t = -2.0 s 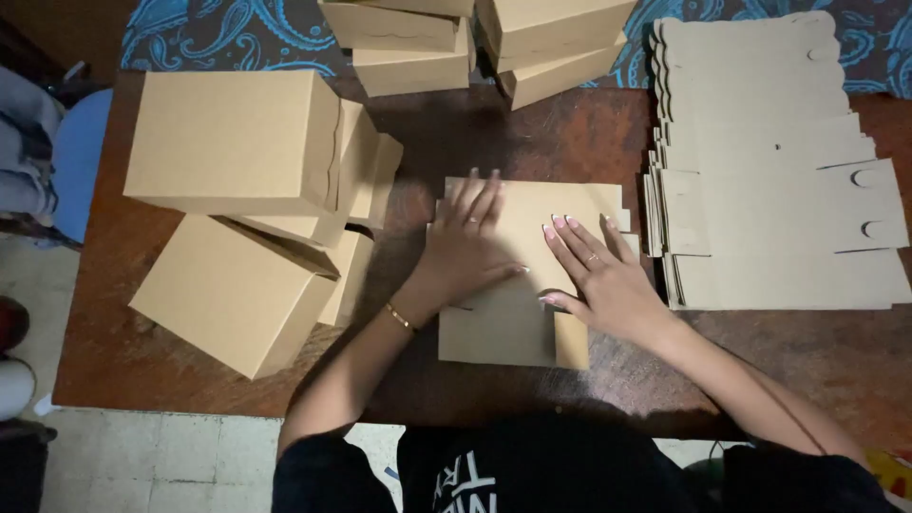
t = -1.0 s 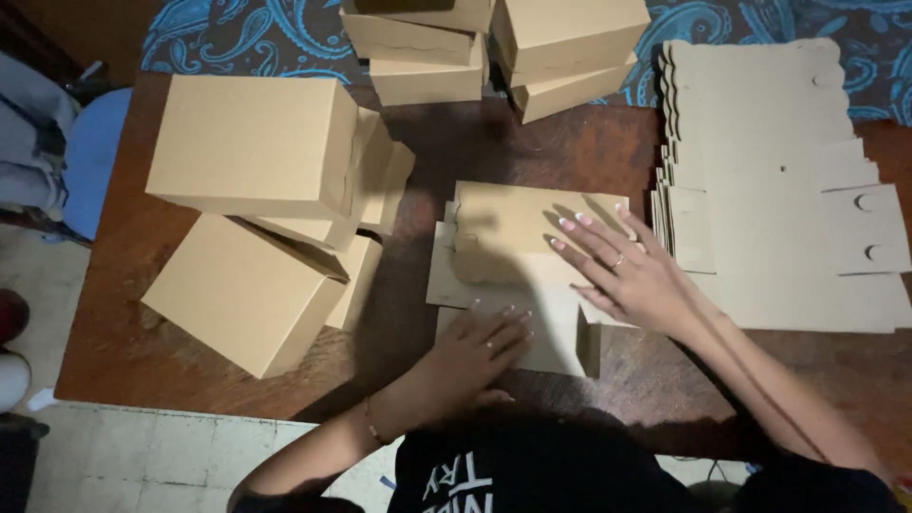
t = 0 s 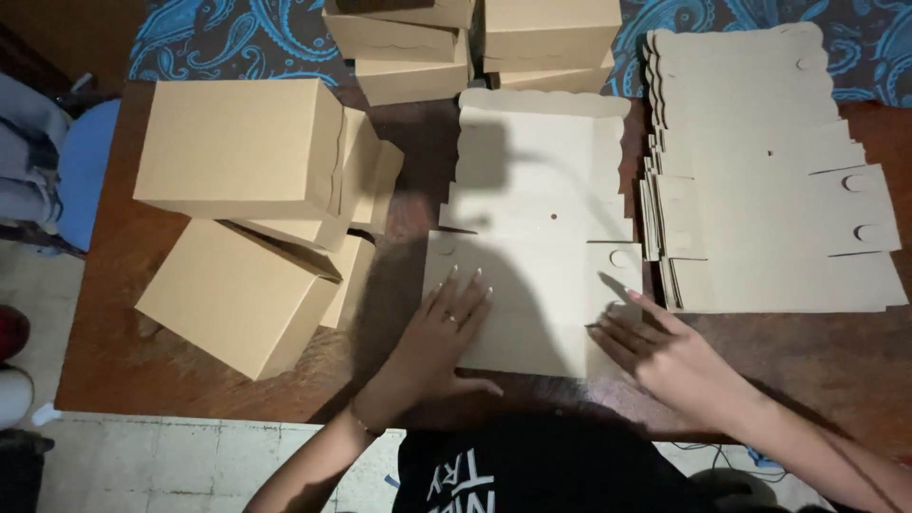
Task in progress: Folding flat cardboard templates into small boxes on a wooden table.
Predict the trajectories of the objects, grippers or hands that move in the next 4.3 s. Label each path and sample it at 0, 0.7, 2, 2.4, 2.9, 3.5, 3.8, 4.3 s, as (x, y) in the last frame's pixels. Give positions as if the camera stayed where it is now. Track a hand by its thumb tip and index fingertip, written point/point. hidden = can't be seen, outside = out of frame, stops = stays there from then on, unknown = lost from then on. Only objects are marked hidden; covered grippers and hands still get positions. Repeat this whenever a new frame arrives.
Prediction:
cardboard box template being folded: (542, 239) (531, 224) (554, 256) (551, 264) (535, 268) stops
left hand: (502, 394)/(491, 293) (473, 292)/(470, 272) (470, 341)/(459, 270) (457, 300)/(431, 258) (482, 284)/(478, 258) (490, 303)/(477, 248) (476, 297)/(422, 220) (476, 302)/(430, 228)
right hand: (646, 349)/(593, 337) (545, 366)/(533, 301) (669, 305)/(695, 325) (624, 300)/(660, 230) (569, 307)/(570, 250) (568, 310)/(569, 256) (583, 294)/(615, 229) (647, 291)/(650, 224)

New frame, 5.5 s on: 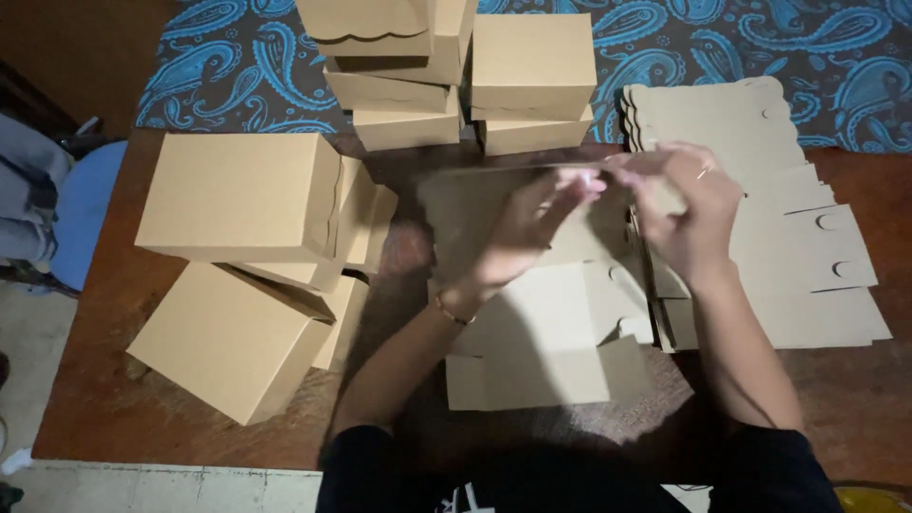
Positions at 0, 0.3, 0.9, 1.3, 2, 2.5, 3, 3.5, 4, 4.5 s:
cardboard box template being folded: (542, 285) (491, 238) (497, 250) (497, 252) (495, 250) (491, 250) (487, 249) stops
left hand: (586, 188)/(592, 196) (587, 198)/(579, 204) (576, 197)/(566, 193) (581, 212)/(580, 203) (586, 224)/(591, 208) (566, 190)/(574, 178) (578, 203)/(580, 192) (581, 199)/(587, 183) (582, 203)/(586, 186) (596, 206)/(578, 188)
right hand: (634, 173)/(634, 178) (594, 218)/(593, 206) (625, 181)/(643, 188) (614, 199)/(632, 206) (599, 209)/(622, 225) (614, 199)/(622, 197) (601, 211)/(613, 210) (602, 200)/(607, 146) (599, 204)/(615, 144) (569, 239)/(605, 145)

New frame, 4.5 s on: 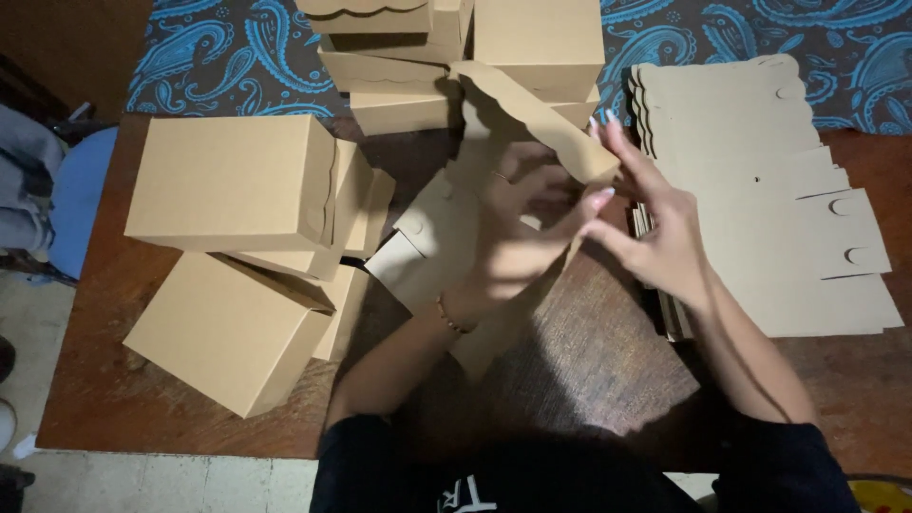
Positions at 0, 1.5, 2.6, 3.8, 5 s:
cardboard box template being folded: (487, 231) (548, 264) (566, 309) (612, 313) (588, 314)
left hand: (601, 191)/(582, 172) (571, 186)/(574, 138) (572, 213)/(615, 212) (593, 246)/(630, 213) (592, 221)/(565, 244)
right hand: (572, 226)/(612, 125) (655, 199)/(640, 150) (713, 223)/(682, 219) (700, 213)/(658, 187) (607, 249)/(603, 236)

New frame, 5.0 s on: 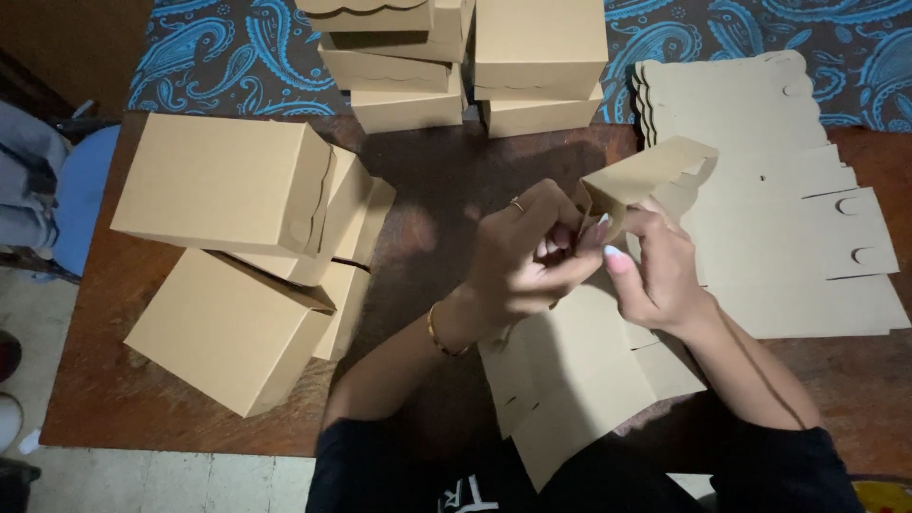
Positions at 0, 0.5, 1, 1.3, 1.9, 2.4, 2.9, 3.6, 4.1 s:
cardboard box template being folded: (591, 313) (594, 313) (594, 310) (589, 310) (585, 310) (582, 310) (572, 292) (557, 261) (552, 224)
left hand: (595, 220)/(568, 243) (595, 221)/(569, 259) (626, 224)/(579, 244) (620, 240)/(600, 245) (608, 216)/(599, 197) (601, 207)/(574, 213) (562, 188)/(539, 190) (503, 161)/(494, 180) (494, 125)/(469, 142)
right hand: (610, 248)/(607, 234) (627, 247)/(613, 242) (641, 244)/(625, 244) (627, 225)/(610, 230) (617, 217)/(623, 221) (612, 213)/(609, 206) (605, 207)/(587, 179) (663, 187)/(692, 149) (646, 171)/(671, 210)

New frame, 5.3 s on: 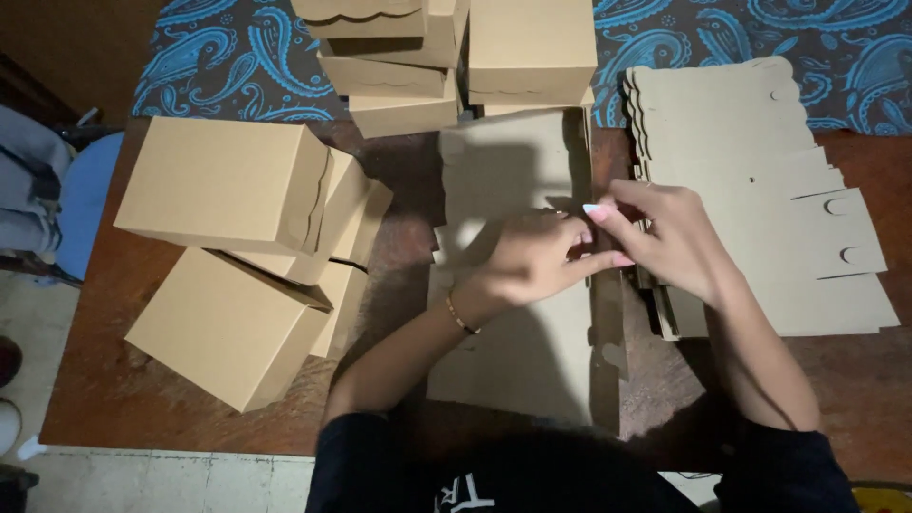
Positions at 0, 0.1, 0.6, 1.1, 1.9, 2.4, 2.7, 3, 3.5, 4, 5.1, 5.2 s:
cardboard box template being folded: (520, 271) (524, 276) (532, 277) (533, 245) (538, 236) (522, 231) (514, 239) (513, 240) (508, 241) (500, 241) (504, 237) (513, 238)
left hand: (622, 264)/(586, 252) (620, 260)/(581, 259) (594, 223)/(587, 225) (558, 198)/(546, 208) (563, 201)/(541, 206) (580, 212)/(571, 188) (573, 210)/(563, 195) (576, 206)/(562, 202) (579, 202)/(560, 215) (588, 200)/(563, 229) (572, 229)/(558, 246) (571, 225)/(560, 243)
right hand: (600, 205)/(610, 220) (606, 198)/(615, 230) (570, 251)/(583, 208) (597, 262)/(604, 228) (618, 194)/(629, 221) (611, 181)/(613, 197) (603, 184)/(606, 201) (603, 183)/(606, 200) (599, 183)/(600, 199) (589, 180)/(589, 197) (586, 185)/(581, 165) (596, 177)/(583, 154)

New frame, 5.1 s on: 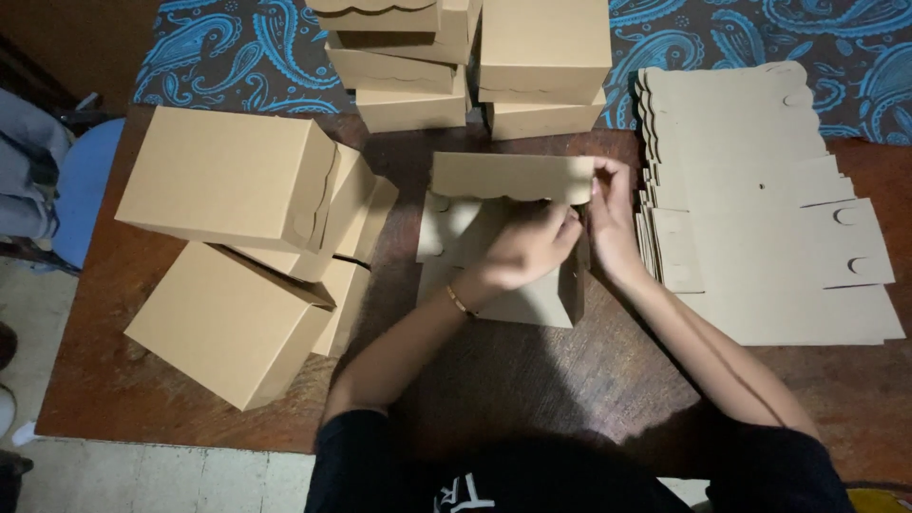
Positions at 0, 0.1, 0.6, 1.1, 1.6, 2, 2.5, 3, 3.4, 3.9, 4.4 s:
cardboard box template being folded: (510, 235) (520, 236) (525, 221) (547, 243) (541, 246) (539, 251) (537, 256) (537, 255) (543, 240) (553, 232) (560, 246)
folded cardboard box with scalloped lid: (373, 10) (373, 10) (373, 10) (373, 10) (379, 7) (532, 3) (512, 9) (510, 21) stops
left hand: (581, 229)/(565, 246) (578, 225)/(567, 242) (585, 224)/(579, 214) (579, 198)/(566, 157) (410, 41)/outside (577, 36)/outside (537, 38)/(580, 6) (528, 103)/(520, 48) (499, 150)/(483, 130) (488, 208)/(479, 183) (482, 250)/(473, 233)
right hand: (595, 184)/(591, 164) (607, 177)/(594, 152) (626, 170)/(612, 157) (649, 148)/(628, 151) (632, 146)/(615, 137) (625, 149)/(602, 145) (622, 154)/(612, 152) (624, 151)/(601, 148) (645, 135)/(634, 126) (665, 130)/(650, 125) (635, 165)/(629, 164)

